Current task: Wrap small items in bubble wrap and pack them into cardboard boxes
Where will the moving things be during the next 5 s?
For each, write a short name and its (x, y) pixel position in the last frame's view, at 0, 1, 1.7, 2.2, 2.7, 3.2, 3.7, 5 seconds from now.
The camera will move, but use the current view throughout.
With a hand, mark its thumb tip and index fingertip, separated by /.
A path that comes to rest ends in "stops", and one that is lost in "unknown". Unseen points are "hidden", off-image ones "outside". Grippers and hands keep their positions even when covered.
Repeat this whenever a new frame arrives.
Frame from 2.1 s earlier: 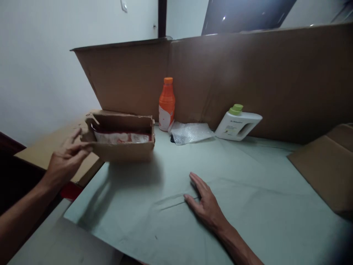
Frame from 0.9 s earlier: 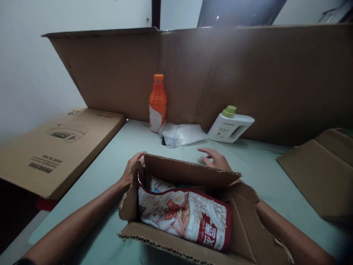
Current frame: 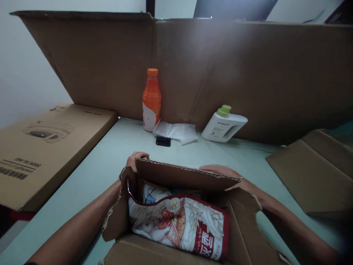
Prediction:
open cardboard box with red and white pouch: (182, 217) (182, 215) (170, 208) (160, 202) (160, 202) (193, 164) (199, 161) (199, 161)
clear bubble wrap sheet: hidden (203, 118) (217, 171) (243, 213) outside outside outside (198, 257)
clear bubble wrap sheet: hidden hidden hidden (314, 240) outside outside outside outside
right hand: (208, 174)/(198, 166) (221, 116)/(217, 116) (217, 185)/(212, 168) (274, 233)/(266, 229) outside/(242, 222) (214, 191)/(211, 174) (226, 194)/(221, 180) (282, 248)/(283, 248)

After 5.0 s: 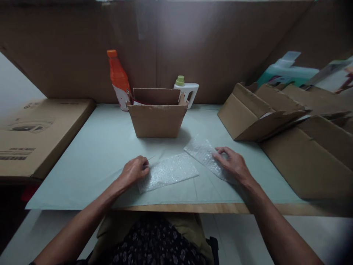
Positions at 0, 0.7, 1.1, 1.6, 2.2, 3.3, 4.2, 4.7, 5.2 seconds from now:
clear bubble wrap sheet: (167, 172) (165, 180) (159, 171) (162, 170) (154, 171) (154, 172) (153, 162) (152, 162) (150, 168)
clear bubble wrap sheet: (207, 156) (166, 176) (159, 170) (162, 169) (154, 170) (154, 172) (152, 162) (151, 161) (149, 168)
left hand: (146, 167)/(148, 165) (141, 179)/(141, 181) (133, 168)/(134, 163) (138, 167)/(137, 158) (141, 183)/(140, 168) (147, 194)/(146, 180) (146, 175)/(147, 162) (145, 174)/(144, 163) (146, 187)/(150, 172)
right hand: (213, 154)/(215, 155) (191, 173)/(189, 168) (179, 159)/(175, 155) (185, 159)/(187, 158) (159, 141)/(155, 139) (171, 194)/(159, 188) (163, 179)/(161, 169) (165, 180)/(161, 170) (160, 182)/(151, 180)

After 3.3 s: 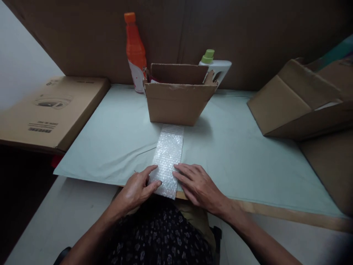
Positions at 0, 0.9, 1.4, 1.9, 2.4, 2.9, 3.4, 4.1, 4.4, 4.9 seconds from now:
open cardboard box with red and white pouch: (178, 96) (178, 96) (178, 96) (178, 96) (178, 96) (178, 96) (178, 96) (182, 96) (177, 104) (174, 123)
clear bubble wrap sheet: (168, 160) (167, 150) (166, 149) (164, 155) (162, 154) (160, 158) (162, 160) (196, 145) (255, 116) (165, 124)
clear bubble wrap sheet: (169, 160) (168, 150) (167, 149) (165, 155) (162, 154) (160, 158) (162, 160) (196, 145) (255, 116) (165, 124)
left hand: (158, 180)/(158, 166) (159, 162)/(160, 149) (158, 161)/(157, 149) (158, 173)/(163, 159) (159, 165)/(161, 154) (155, 153)/(153, 143) (157, 158)/(149, 143) (162, 94)/(168, 87) (159, 111)/(164, 115) (149, 135)/(157, 136)
right hand: (184, 184)/(171, 176) (177, 168)/(176, 158) (179, 169)/(176, 159) (173, 170)/(164, 167) (172, 169)/(166, 163) (168, 166)/(163, 157) (166, 170)/(166, 154) (203, 152)/(196, 149) (255, 136)/(255, 124) (181, 130)/(177, 127)

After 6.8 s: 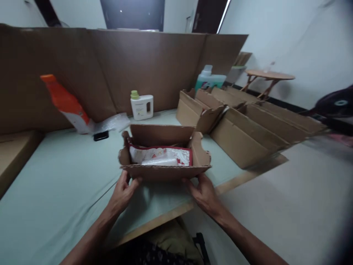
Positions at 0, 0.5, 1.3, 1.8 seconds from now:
open cardboard box with red and white pouch: (164, 155) (229, 155) (224, 142) (224, 142)
left hand: (141, 176)/(139, 169) (204, 163)/(197, 146) (216, 212)/(213, 189) (186, 235)/(187, 211)
right hand: (184, 177)/(185, 170) (232, 192)/(246, 177) (216, 196)/(210, 183) (211, 190)/(205, 178)

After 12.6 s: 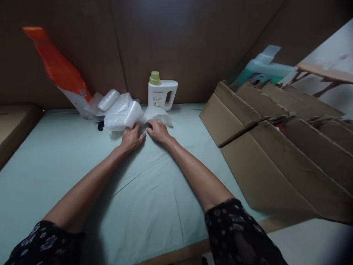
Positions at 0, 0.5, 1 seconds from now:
open cardboard box with red and white pouch: (281, 169) (281, 169) (271, 172)
rolled bubble wrap bundle: (133, 114) (140, 126) (140, 126)
left hand: (143, 134)/(140, 123) (138, 168)/(139, 156) (133, 198)/(136, 182)
right hand: (147, 128)/(145, 124) (218, 166)/(230, 143) (282, 171)/(294, 171)

